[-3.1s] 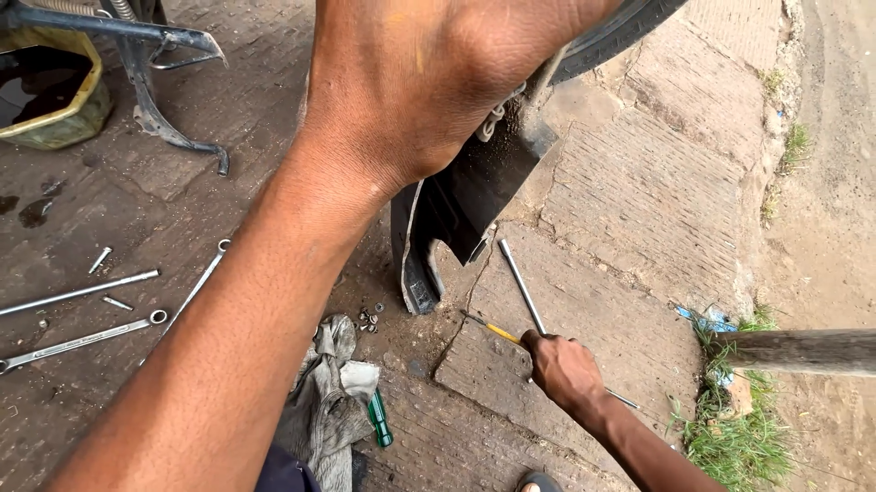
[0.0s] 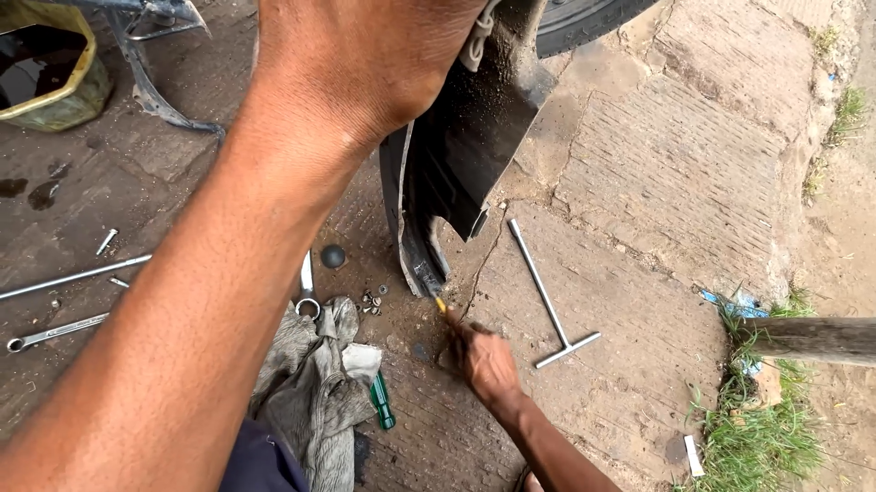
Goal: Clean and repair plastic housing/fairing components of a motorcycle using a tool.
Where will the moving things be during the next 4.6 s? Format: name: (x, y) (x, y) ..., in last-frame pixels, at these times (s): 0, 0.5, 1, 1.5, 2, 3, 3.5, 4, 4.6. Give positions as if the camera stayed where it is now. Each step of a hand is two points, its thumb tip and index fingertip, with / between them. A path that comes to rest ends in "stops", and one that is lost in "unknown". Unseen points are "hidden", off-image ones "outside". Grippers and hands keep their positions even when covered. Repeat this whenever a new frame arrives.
black plastic chain guard: hidden hidden (410, 59) (474, 50) (566, 22) outside outside outside outside
yellow-handled screwdriver: (446, 313) (446, 300) (433, 295) (424, 263) (465, 276) (530, 145) (491, 113) (518, 123) (539, 84)
right hand: (463, 331)/(454, 312) (454, 320)/(448, 308) (447, 317)/(437, 302) (435, 286)/(433, 271) (477, 284)/(474, 288) (530, 202)/(534, 176) (510, 170)/(513, 117) (522, 182)/(532, 126) (553, 152)/(547, 90)

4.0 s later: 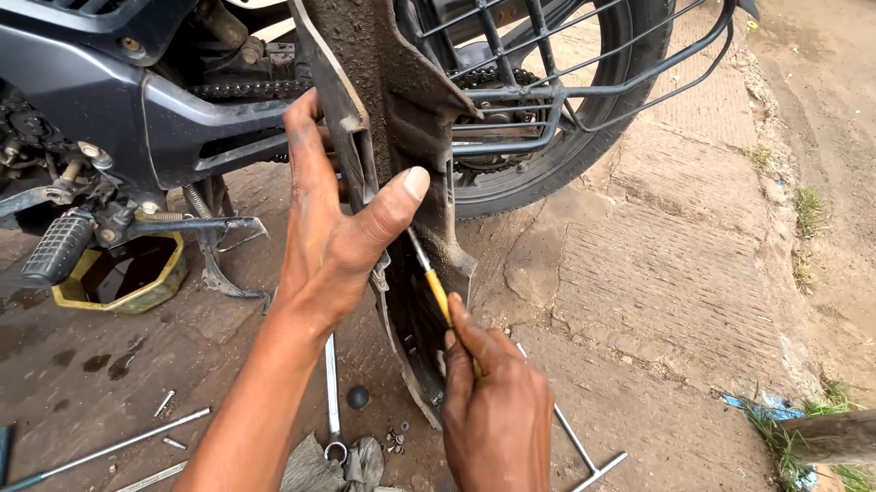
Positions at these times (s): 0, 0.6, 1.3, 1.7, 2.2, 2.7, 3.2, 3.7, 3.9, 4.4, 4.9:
black plastic chain guard: (397, 157) (394, 165) (401, 148) (385, 155) (358, 145) (380, 144) (380, 161) (360, 166) (356, 165) (348, 174) (357, 159)
yellow-handled screwdriver: (439, 295) (443, 272) (397, 273) (439, 257) (408, 231) (420, 122) (420, 190) (403, 232) (391, 174) (387, 237) (349, 180)
left hand: (422, 193)/(340, 83) (417, 202)/(340, 83) (418, 182)/(345, 86) (397, 173)/(338, 78) (361, 175)/(314, 69) (392, 175)/(333, 78) (394, 191)/(336, 96) (372, 197)/(321, 91) (373, 200)/(319, 97) (372, 203)/(307, 96) (353, 201)/(315, 103)
right hand: (447, 338)/(452, 294) (460, 317)/(453, 273) (419, 323)/(416, 271) (442, 309)/(442, 260) (435, 302)/(428, 245) (441, 220)/(437, 140) (444, 264)/(440, 192) (423, 278)/(420, 219) (418, 254)/(415, 187) (413, 286)/(405, 227) (383, 261)/(370, 217)

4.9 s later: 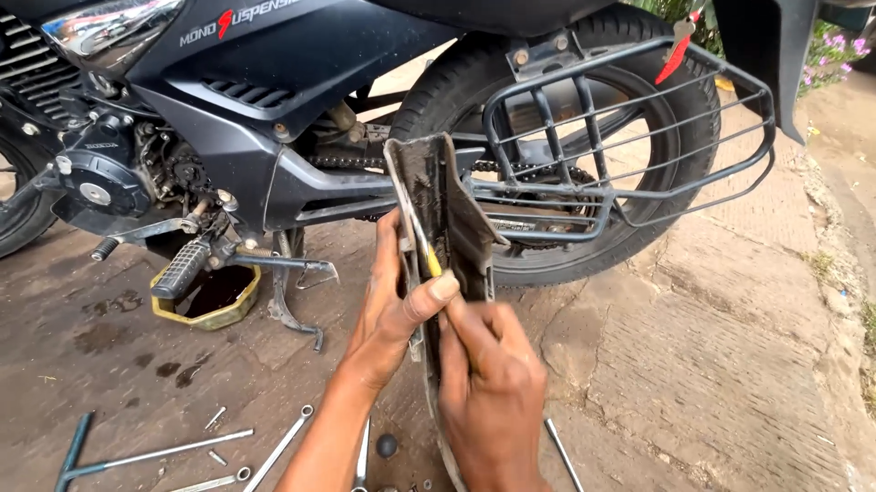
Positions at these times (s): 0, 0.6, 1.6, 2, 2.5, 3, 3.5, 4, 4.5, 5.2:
black plastic chain guard: (445, 257) (430, 267) (436, 288) (431, 289) (435, 259) (436, 258) (437, 268) (450, 266) (444, 262) (453, 262)
yellow-handled screwdriver: (435, 267) (423, 280) (454, 310) (460, 344) (442, 256) (445, 264) (446, 294) (450, 248) (459, 250) (451, 240)
left hand: (444, 290)/(419, 211) (432, 292)/(408, 216) (429, 322)/(404, 210) (440, 312)/(404, 217) (456, 305)/(416, 215) (466, 305)/(417, 219) (467, 307)/(419, 220) (478, 319)/(429, 222) stops
right hand: (449, 325)/(446, 294) (445, 339)/(439, 297) (465, 365)/(466, 326) (468, 387)/(472, 347) (453, 325)/(453, 277) (455, 325)/(461, 283) (452, 329)/(452, 302) (472, 320)/(466, 265) stops

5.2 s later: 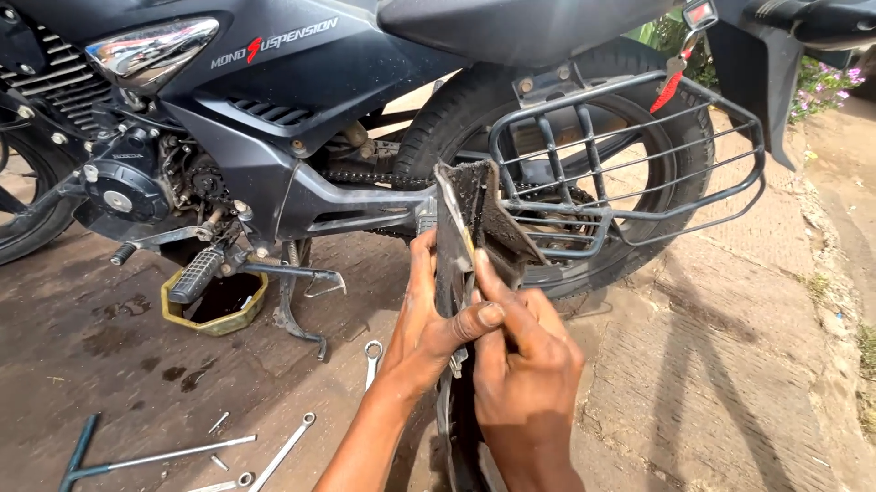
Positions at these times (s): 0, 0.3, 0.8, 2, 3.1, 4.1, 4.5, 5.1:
black plastic chain guard: (472, 271) (476, 271) (452, 272) (456, 271) (466, 294) (487, 294) (492, 297) (489, 281)
yellow-handled screwdriver: (469, 250) (467, 265) (432, 304) (447, 357) (507, 265) (561, 206) (560, 231) (627, 262)
left hand: (497, 319)/(450, 230) (486, 315)/(448, 229) (444, 316)/(411, 222) (466, 300)/(420, 226) (514, 309)/(439, 228) (543, 315)/(453, 231) (549, 319)/(461, 236) (543, 308)/(460, 229)
right hand: (487, 321)/(485, 273) (477, 334)/(478, 289) (446, 366)/(446, 328) (455, 386)/(455, 354) (546, 323)/(525, 270) (625, 264)/(587, 207) (629, 275)/(595, 221) (699, 303)/(681, 268)

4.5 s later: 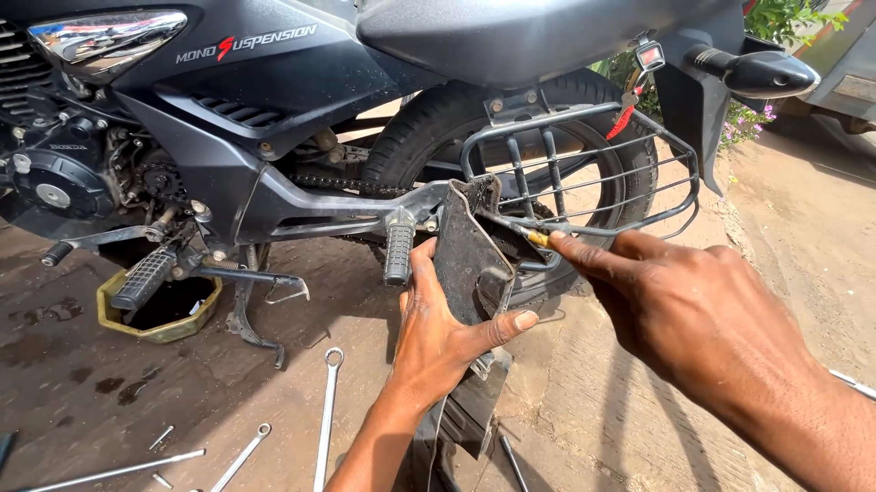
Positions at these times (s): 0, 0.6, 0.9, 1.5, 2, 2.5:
black plastic chain guard: (474, 301) (472, 285) (491, 307) (517, 307) (525, 313) (526, 316)
yellow-handled screwdriver: (539, 239) (596, 271) (580, 220) (592, 242) (579, 197) (622, 228)
left hand: (530, 321)/(442, 242) (525, 311)/(442, 235) (545, 326)/(458, 240) (570, 325)/(485, 237) (585, 338)/(500, 244) (586, 343)/(503, 245)
right hand: (601, 281)/(570, 232) (659, 309)/(643, 277) (644, 239)/(616, 211) (633, 233)/(619, 234) (648, 182)/(604, 186) (683, 215)/(621, 214)

